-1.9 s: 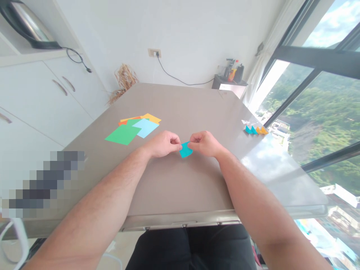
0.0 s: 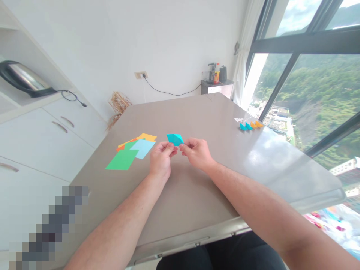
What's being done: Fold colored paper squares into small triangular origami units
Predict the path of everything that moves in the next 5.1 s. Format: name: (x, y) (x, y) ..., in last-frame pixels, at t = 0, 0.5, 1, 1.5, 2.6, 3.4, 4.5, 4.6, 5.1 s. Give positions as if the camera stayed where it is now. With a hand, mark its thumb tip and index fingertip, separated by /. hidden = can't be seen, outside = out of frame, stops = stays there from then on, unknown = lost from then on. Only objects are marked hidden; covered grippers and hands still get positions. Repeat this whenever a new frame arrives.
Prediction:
folded turquoise paper: (175, 140) (177, 139) (175, 145) (174, 147) stops

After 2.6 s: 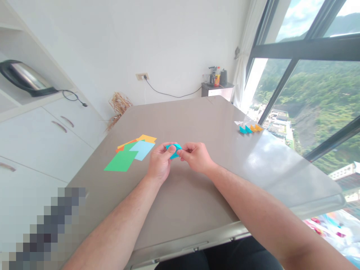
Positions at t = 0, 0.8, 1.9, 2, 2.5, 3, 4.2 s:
right hand: (178, 153)/(181, 158) (178, 150)/(179, 152) (179, 150)/(180, 155) (179, 151)/(180, 157) (181, 149)/(178, 149) stops

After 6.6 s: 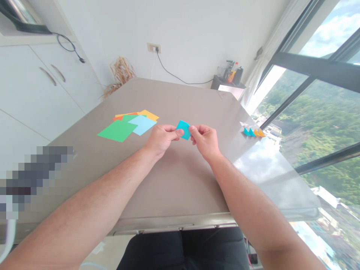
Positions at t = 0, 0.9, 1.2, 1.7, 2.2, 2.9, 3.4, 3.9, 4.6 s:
folded turquoise paper: (183, 130) (183, 131) (184, 132) (186, 136) (184, 133) (184, 138) (185, 130) (183, 131) (187, 134)
left hand: (186, 131)/(183, 134) (186, 131)/(182, 135) (187, 132)/(183, 136) (188, 136)/(184, 139) (186, 133)/(181, 137) (186, 139)/(179, 143) (188, 135)/(184, 129) (182, 136)/(183, 122) (186, 136)/(188, 128)
right hand: (190, 126)/(190, 135) (189, 130)/(190, 134) (190, 132)/(190, 134) (191, 131)/(193, 136) (185, 137)/(188, 139) (187, 133)/(191, 139) (188, 133)/(190, 130) (188, 133)/(187, 130) (187, 137)/(188, 137)

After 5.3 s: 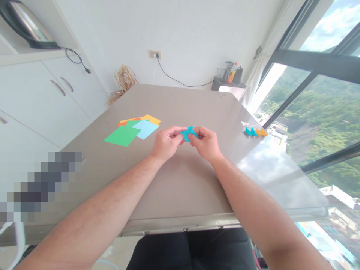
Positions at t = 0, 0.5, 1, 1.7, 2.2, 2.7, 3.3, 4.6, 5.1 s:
left hand: (186, 134)/(187, 129) (186, 133)/(187, 128) (185, 133)/(186, 128) (181, 133)/(183, 127) (180, 132)/(183, 127) (178, 133)/(181, 129) (179, 131)/(179, 131) (185, 134)/(180, 125) (188, 136)/(182, 126)

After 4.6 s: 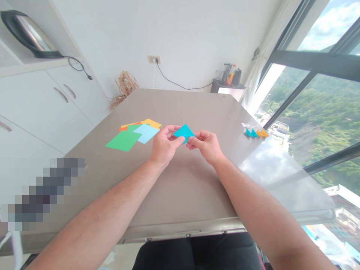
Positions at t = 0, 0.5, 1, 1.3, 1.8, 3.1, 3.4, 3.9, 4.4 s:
folded turquoise paper: (185, 133) (187, 134) (190, 135) (190, 135) (191, 136) (186, 138) stops
left hand: (185, 138)/(180, 129) (188, 139)/(183, 130) (188, 138)/(184, 137) (187, 137)/(183, 138) (185, 136)/(183, 138) (184, 139)/(181, 130) (185, 140)/(184, 138) (182, 139)/(180, 136) (184, 136)/(181, 134)
right hand: (187, 137)/(191, 140) (187, 139)/(191, 142) (187, 137)/(192, 142) (188, 137)/(191, 142) (189, 138)/(193, 143) (190, 142)/(186, 141) (187, 142)/(187, 143) (193, 142)/(187, 140) (188, 139)/(187, 138)

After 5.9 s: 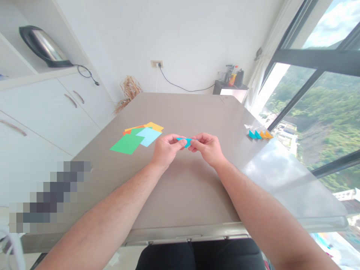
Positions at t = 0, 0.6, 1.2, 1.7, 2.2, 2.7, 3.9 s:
right hand: (189, 142)/(192, 142) (190, 143)/(191, 143) (190, 144)/(192, 144) (189, 145)/(190, 146) (188, 147)/(190, 152) stops

